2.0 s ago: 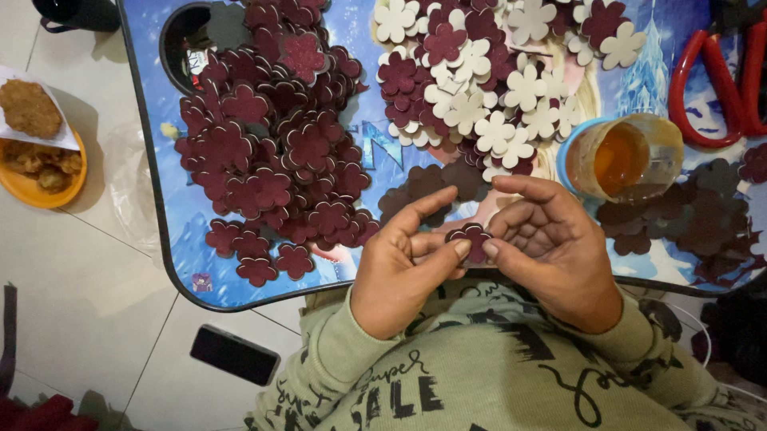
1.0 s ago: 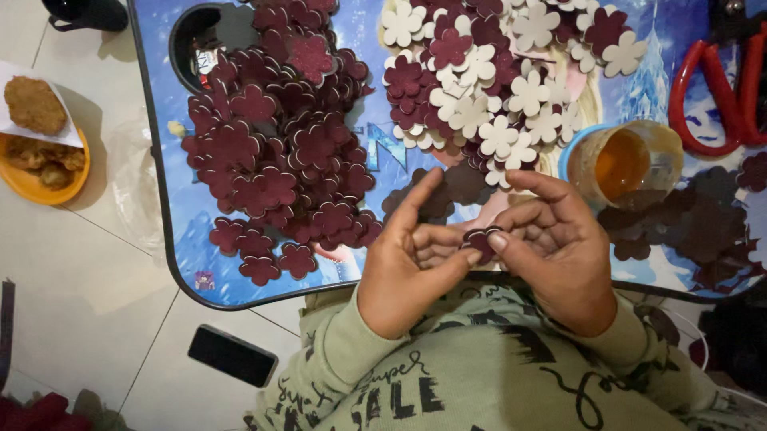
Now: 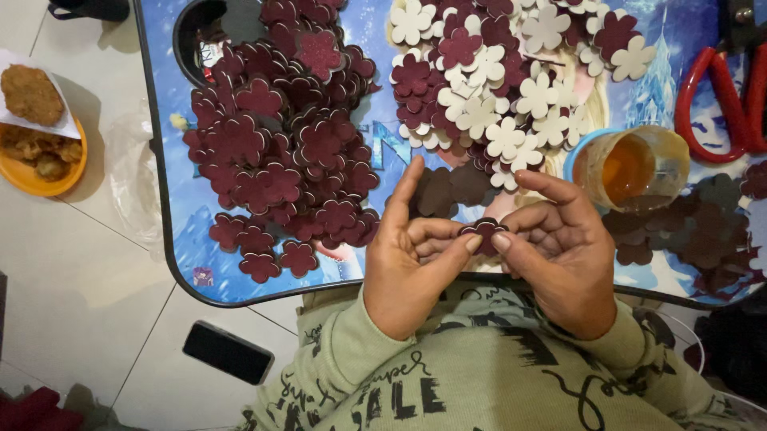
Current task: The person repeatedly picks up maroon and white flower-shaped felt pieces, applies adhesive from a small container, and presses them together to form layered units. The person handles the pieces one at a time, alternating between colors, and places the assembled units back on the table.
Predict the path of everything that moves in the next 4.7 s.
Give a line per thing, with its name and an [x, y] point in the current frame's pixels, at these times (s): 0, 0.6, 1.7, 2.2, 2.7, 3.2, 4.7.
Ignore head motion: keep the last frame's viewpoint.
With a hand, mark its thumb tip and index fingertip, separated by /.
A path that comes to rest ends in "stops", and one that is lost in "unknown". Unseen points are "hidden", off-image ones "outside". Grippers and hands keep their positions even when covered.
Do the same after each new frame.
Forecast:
layered maroon felt flower: [484, 235] [487, 230] [494, 216] [487, 212] [516, 215] hidden hidden
left hand: [468, 244]/[414, 166] [474, 236]/[421, 160] [456, 217]/[410, 148] [475, 220]/[447, 155] [495, 230]/[500, 181] [284, 214]/[257, 187] [461, 155]/[454, 139]
right hand: [505, 239]/[523, 176] [508, 236]/[527, 171] [513, 220]/[536, 157] [505, 218]/[528, 153] [538, 209]/[555, 141] [533, 213]/[550, 138] [553, 193]/[610, 147]

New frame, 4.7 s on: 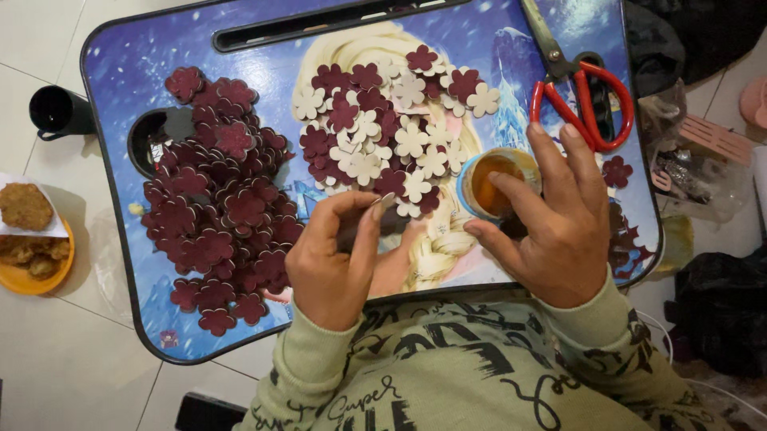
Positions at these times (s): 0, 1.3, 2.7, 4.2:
maroon felt flower with white back: [383, 204] [414, 249] [430, 281] [408, 253]
left hand: [374, 209]/[365, 197] [397, 257]/[388, 220] [411, 286]/[402, 231] [333, 243]/[319, 214]
right hand: [465, 226]/[500, 181] [491, 311]/[487, 277] [452, 279]/[455, 244] [424, 253]/[407, 212]

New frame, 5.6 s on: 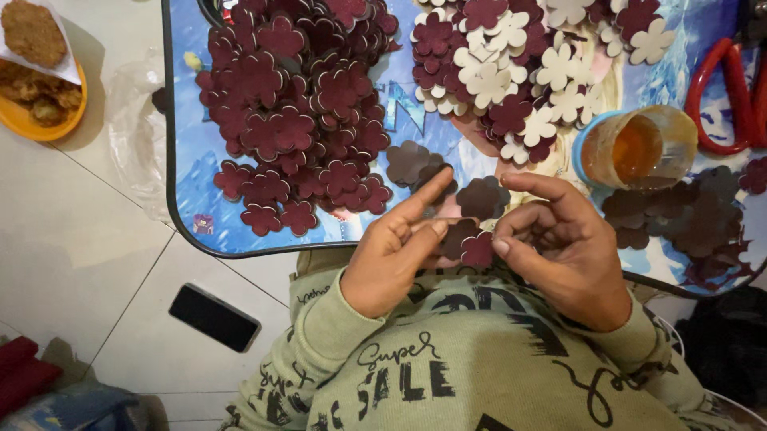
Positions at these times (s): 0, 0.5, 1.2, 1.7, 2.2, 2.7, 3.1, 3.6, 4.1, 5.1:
maroon felt flower with white back: [478, 249] [468, 243] [464, 242] [467, 240] [465, 238] [462, 239] [462, 238] [465, 240] [476, 218] [484, 231]
left hand: [442, 228]/[447, 175] [444, 229]/[447, 174] [439, 225]/[443, 172] [457, 239]/[443, 170] [456, 238]/[438, 166] [462, 246]/[439, 168] [461, 242]/[439, 169] [461, 249]/[437, 169] [454, 237]/[412, 148] [477, 237]/[450, 155]
right hand: [502, 246]/[508, 180] [491, 242]/[500, 177] [485, 242]/[496, 175] [488, 240]/[501, 176] [493, 238]/[501, 175] [494, 238]/[501, 176] [493, 234]/[503, 173] [491, 239]/[506, 172] [504, 226]/[526, 157] [501, 223]/[526, 156]

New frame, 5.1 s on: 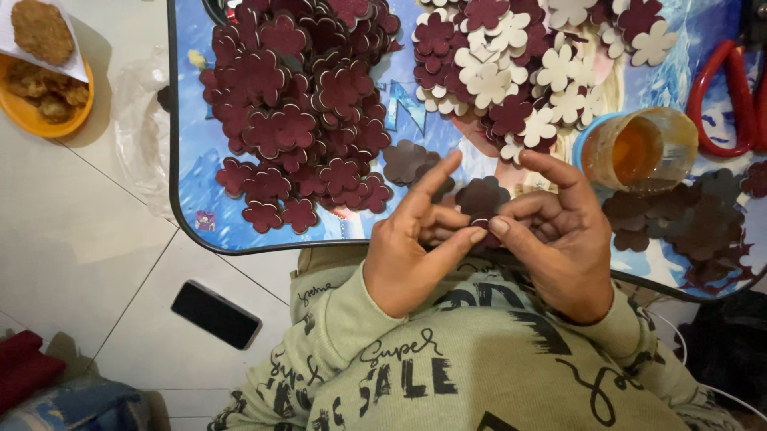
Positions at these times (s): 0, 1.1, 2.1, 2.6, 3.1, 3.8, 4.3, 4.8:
maroon felt flower with white back: [484, 232] [460, 225] hidden hidden hidden hidden hidden hidden
maroon felt flower with white back: hidden hidden hidden [479, 97] [484, 185] [510, 205] [506, 219] [503, 223]
left hand: [476, 238]/[450, 156] [448, 226]/[432, 153] [461, 125]/[480, 90] [482, 127]/[491, 103] [464, 187]/[466, 170] [493, 217]/[500, 177] [488, 228]/[484, 162] [481, 225]/[475, 153]
right hand: [501, 224]/[527, 158] [509, 247]/[547, 148] [591, 230]/[603, 192] [566, 197]/[625, 159] [571, 213]/[631, 187] [626, 290]/[631, 252] [544, 238]/[524, 214] [535, 239]/[514, 218]

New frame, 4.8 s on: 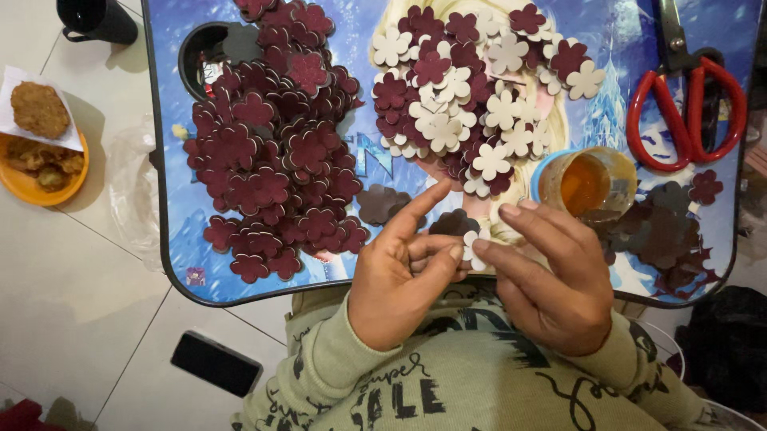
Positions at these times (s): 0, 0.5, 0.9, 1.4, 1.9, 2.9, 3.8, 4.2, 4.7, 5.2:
maroon felt flower with white back: [476, 250] [468, 267] [481, 279] [468, 261] [471, 265] [472, 265] [450, 264] [442, 264] stops
dark brown felt flower: [453, 226] [453, 226] [453, 226] [453, 226] [461, 224] [434, 207] [434, 263] [437, 262] hidden hidden
left hand: [456, 254]/[444, 186] [446, 266]/[440, 207] [426, 251]/[423, 233] [446, 240]/[442, 210] [455, 249]/[472, 216] [415, 220]/[416, 194] [418, 262]/[416, 231] [419, 261]/[419, 230] [431, 276]/[415, 229] [431, 273]/[414, 227]
right hand: [508, 262]/[483, 245] [500, 268]/[520, 241] [499, 287]/[529, 238] [484, 266]/[493, 223] [488, 265]/[496, 220] [485, 263]/[494, 215] [474, 263]/[484, 197] [466, 266]/[479, 200] stops

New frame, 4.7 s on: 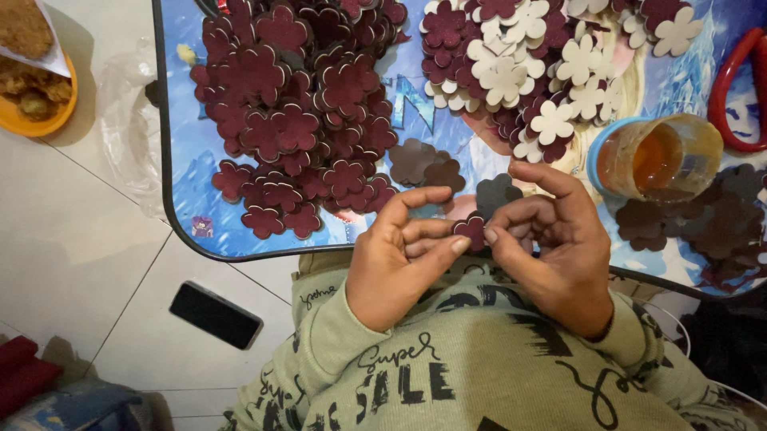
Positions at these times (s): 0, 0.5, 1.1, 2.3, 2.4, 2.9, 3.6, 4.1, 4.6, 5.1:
left hand: [457, 246]/[443, 195] [457, 244]/[441, 192] [454, 241]/[439, 191] [455, 242]/[441, 188] [456, 244]/[440, 187] [452, 241]/[437, 184] [455, 243]/[443, 188] [461, 243]/[447, 197] [455, 226]/[439, 180] [463, 239]/[449, 183]
right hand: [493, 237]/[520, 167] [490, 236]/[516, 168] [507, 231]/[526, 164] [492, 239]/[516, 164] [491, 239]/[515, 164] [516, 220]/[531, 157] [486, 241]/[514, 163] [492, 248]/[517, 167] [483, 258]/[513, 160] [490, 229]/[527, 141]

